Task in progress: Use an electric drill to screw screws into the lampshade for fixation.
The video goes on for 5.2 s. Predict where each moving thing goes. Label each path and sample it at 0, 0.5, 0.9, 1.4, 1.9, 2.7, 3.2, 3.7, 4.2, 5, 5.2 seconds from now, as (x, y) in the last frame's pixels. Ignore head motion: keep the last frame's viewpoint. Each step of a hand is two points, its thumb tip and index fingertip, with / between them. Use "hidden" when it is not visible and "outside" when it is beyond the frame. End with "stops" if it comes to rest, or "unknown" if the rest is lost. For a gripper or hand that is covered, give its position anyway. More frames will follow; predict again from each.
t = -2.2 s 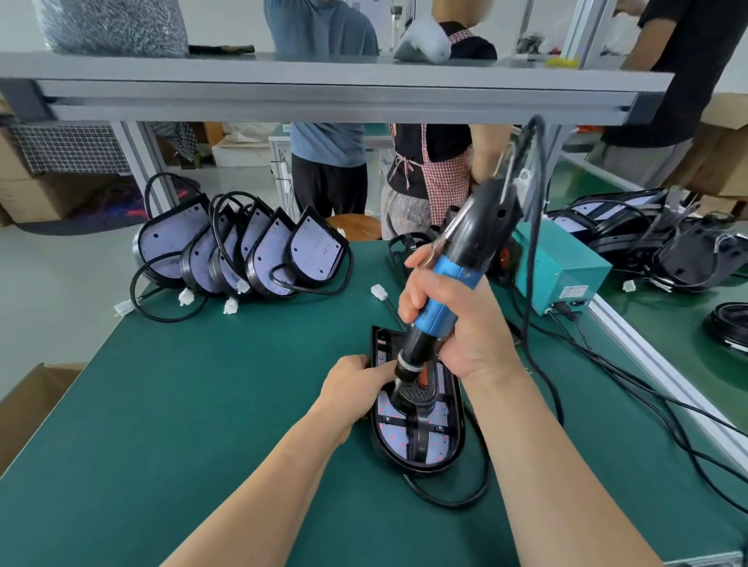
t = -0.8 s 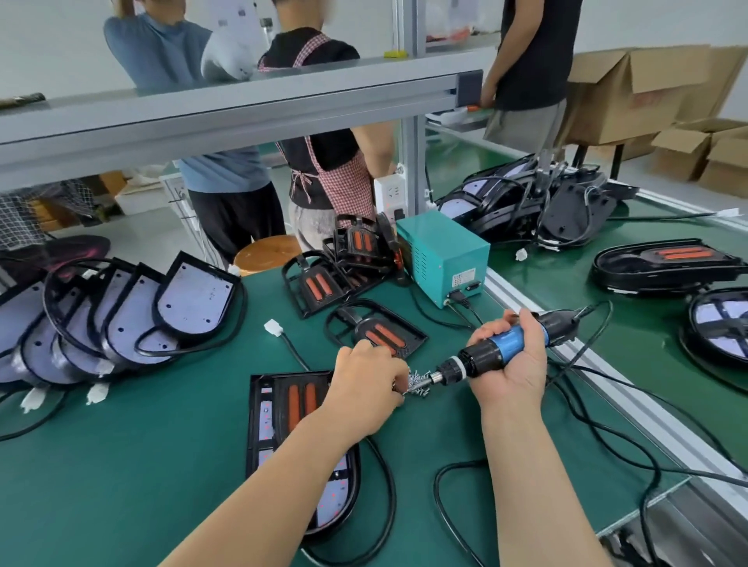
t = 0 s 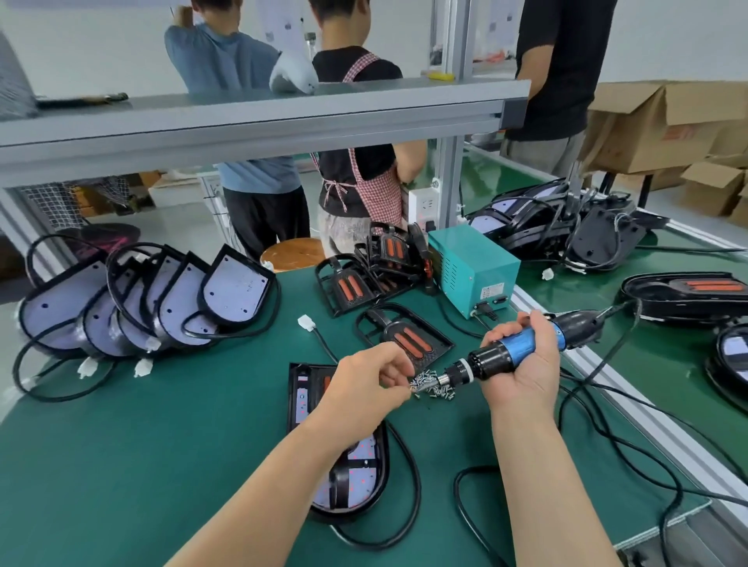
blue and black electric screwdriver: (520, 345) (500, 336) (480, 327) (437, 305) (379, 276) (316, 270) (301, 276) (281, 287) (297, 286) (513, 315) (531, 354)
small silver screw: (411, 389) (392, 394) (372, 393) (341, 395) (303, 386) (291, 379) (288, 385) (280, 393) (285, 389) hidden hidden
left hand: (400, 390)/(410, 378) (384, 394)/(388, 377) (367, 397)/(368, 379) (337, 405)/(335, 381) (305, 398)/(296, 366) (327, 394)/(314, 412) (326, 397)/(317, 412) (326, 396)/(317, 410) (332, 398)/(325, 408) (335, 401)/(330, 402) (334, 400)/(329, 399)
right hand: (524, 307)/(523, 317) (502, 292)/(503, 304) (482, 283)/(481, 295) (433, 260)/(437, 268) (371, 242)/(378, 248) (304, 248)/(316, 254) (282, 260)/(295, 260) (266, 279)/(278, 281) (277, 266)/(289, 265) (516, 276)/(508, 294) (518, 325)/(526, 335)

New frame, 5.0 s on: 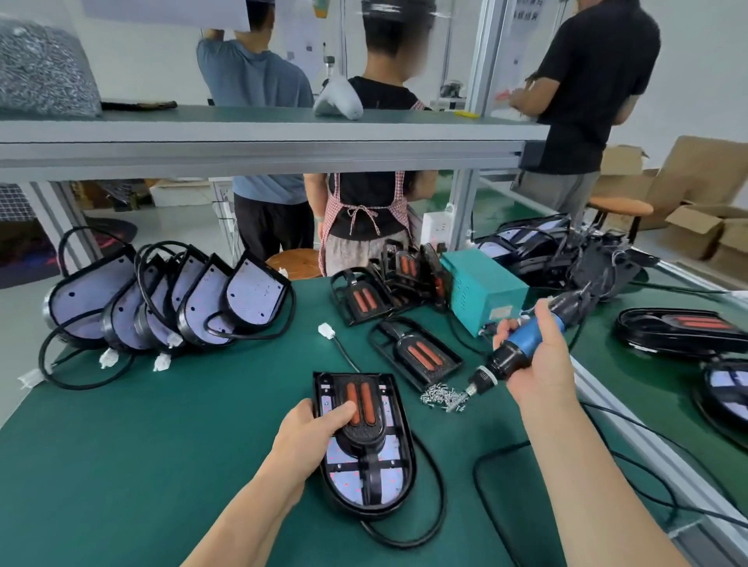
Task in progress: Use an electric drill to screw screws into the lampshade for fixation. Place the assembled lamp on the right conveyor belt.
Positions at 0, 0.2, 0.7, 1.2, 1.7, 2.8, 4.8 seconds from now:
blue and black electric screwdriver: (528, 336) (539, 374) (531, 375) (541, 387) stops
assembled black lamp with orange stripes: (363, 440) (363, 434) (359, 434) (361, 434) (363, 434) (393, 387) outside
left hand: (358, 405)/(348, 407) (354, 405)/(346, 404) (334, 392)/(329, 421) (326, 406)/(324, 391) (327, 409)/(335, 388) (327, 393)/(335, 415) (339, 403)/(345, 400)
right hand: (530, 300)/(522, 316) (527, 346)/(533, 356) (505, 368)/(542, 369) (475, 384)/(488, 362) (365, 389)/(382, 390) (398, 373)/(399, 357) outside

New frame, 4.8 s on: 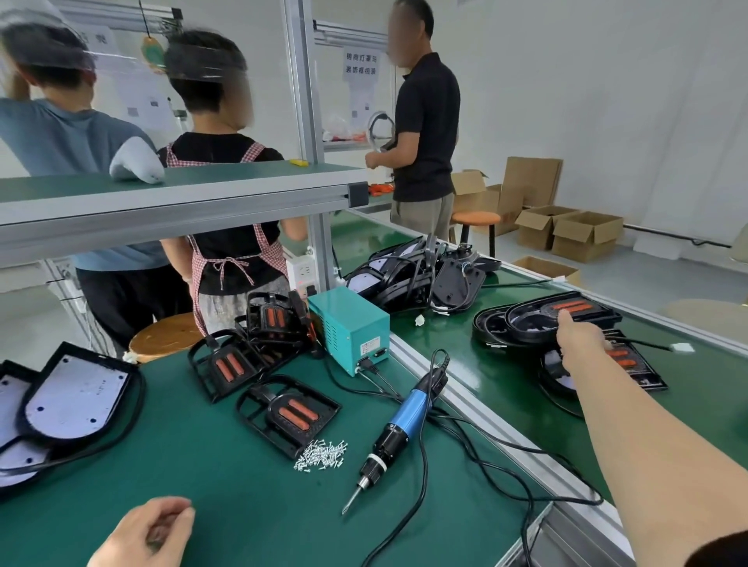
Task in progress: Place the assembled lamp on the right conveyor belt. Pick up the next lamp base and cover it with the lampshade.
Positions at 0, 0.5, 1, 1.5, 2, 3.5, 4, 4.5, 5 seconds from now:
black lamp base with white LED panel: (77, 394) (77, 394) (77, 394) (77, 394) (77, 394) (97, 399) (140, 438) (136, 489) (96, 504)
black lamp base with white LED panel: (12, 423) (12, 423) (12, 423) (12, 423) (12, 423) (12, 423) outside outside outside
left hand: (200, 505)/(203, 501) (203, 517)/(202, 511) (196, 515)/(199, 507) (195, 516)/(197, 512) (190, 514)/(194, 512) (54, 435)/(14, 408) (90, 477)/(83, 465) (83, 553)/(78, 550) outside
right hand: (566, 310)/(566, 324) (554, 339)/(565, 330) (527, 332)/(528, 324) (412, 331)/(410, 311) (247, 431)/(237, 409) (203, 484)/(182, 489) (204, 475)/(196, 448) (190, 500)/(184, 469) (178, 450)/(172, 446)

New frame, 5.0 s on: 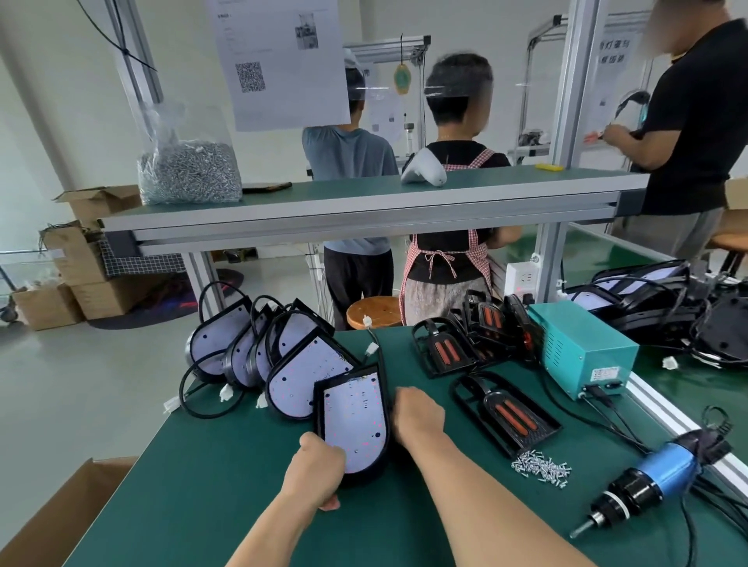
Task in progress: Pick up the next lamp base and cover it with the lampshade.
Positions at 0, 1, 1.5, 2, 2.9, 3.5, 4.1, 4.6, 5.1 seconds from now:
black lamp base with white LED panel: (353, 422) (395, 483) (425, 528) (427, 510) (435, 511) (440, 515) (448, 538) (455, 540) (446, 534)
black lampshade frame with orange stripes: (505, 413) (505, 413) (505, 413) (505, 413) (508, 364) (436, 486) (445, 516) (452, 526) (445, 523)
left hand: (327, 456)/(326, 453) (347, 504)/(340, 509) (393, 500)/(370, 506) (397, 490)/(379, 488) (410, 477)/(402, 490) (380, 447)/(408, 477) (384, 448)/(397, 489) (427, 481)/(416, 470) (426, 478)/(409, 454)
right hand: (406, 406)/(398, 401) (454, 500)/(446, 492) (489, 500)/(481, 507) (562, 415)/(568, 414) (574, 329)/(552, 325) (408, 402)/(390, 406) (411, 419)/(394, 424) (416, 430)/(411, 433) (437, 483)/(432, 435)

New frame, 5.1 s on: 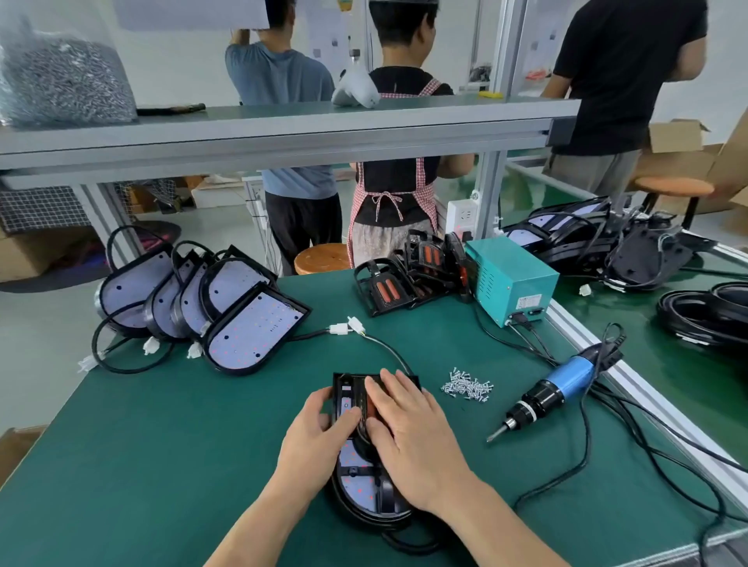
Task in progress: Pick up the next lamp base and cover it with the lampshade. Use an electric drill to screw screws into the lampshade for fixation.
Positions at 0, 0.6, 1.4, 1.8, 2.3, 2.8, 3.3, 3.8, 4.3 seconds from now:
blue and black electric screwdriver: (569, 378) (562, 381) (554, 349) (534, 331) (519, 320) (494, 308) (470, 324) (493, 324) (491, 329)
small silver screw: hidden hidden hidden (460, 368) (498, 396) (507, 398) (461, 407) (486, 412) (471, 400)
left hand: (360, 406)/(346, 387) (437, 359)/(439, 363) (453, 376)/(457, 384) (455, 373)/(460, 361) (494, 402)/(500, 391) (498, 392)/(509, 389) (459, 400)/(471, 402) (487, 406)/(501, 404) (468, 394)/(478, 392)
right hand: (372, 409)/(368, 367) (536, 364)/(553, 369) (536, 353)/(552, 359) (543, 321)/(551, 330) (525, 302)/(560, 290) (508, 291)/(552, 254) (625, 279)/(632, 274) (504, 279)/(483, 265) (471, 288)/(480, 301)

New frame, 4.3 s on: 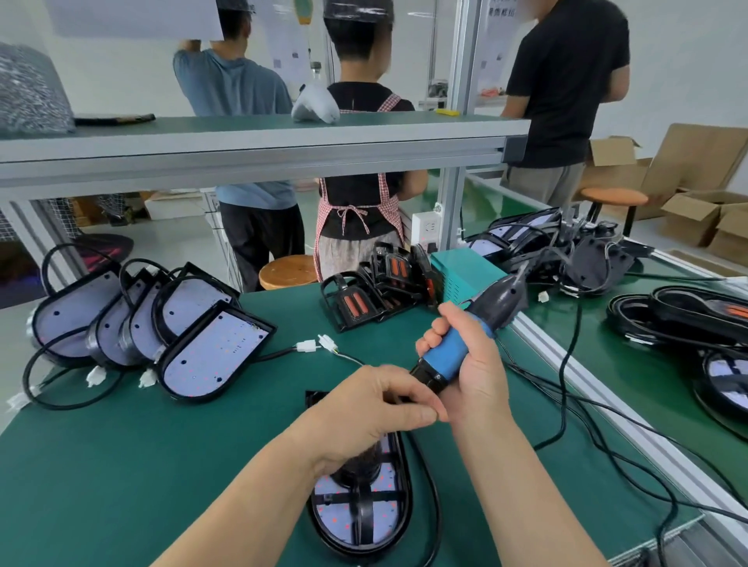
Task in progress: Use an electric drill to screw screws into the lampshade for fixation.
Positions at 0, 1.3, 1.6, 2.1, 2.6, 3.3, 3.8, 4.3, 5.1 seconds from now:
blue and black electric screwdriver: (457, 345) (511, 334) (513, 334) (514, 334) (510, 330) (469, 306) (443, 311) (428, 316) (433, 325)
small silver screw: (441, 419) (383, 392) (385, 392) (386, 392) (384, 388) (387, 394) (390, 407) stops
left hand: (437, 412)/(447, 410) (381, 401)/(381, 390) (383, 403)/(384, 391) (382, 398)/(383, 391) (379, 396)/(378, 359) (364, 412)/(317, 407) (366, 425)/(337, 407) stops
right hand: (436, 303)/(446, 316) (513, 284)/(518, 304) (517, 284)/(520, 303) (517, 288)/(520, 306) (516, 280)/(510, 291) (451, 271)/(463, 281) (422, 280)/(432, 286) (402, 288)/(412, 290) (405, 302)/(413, 300)

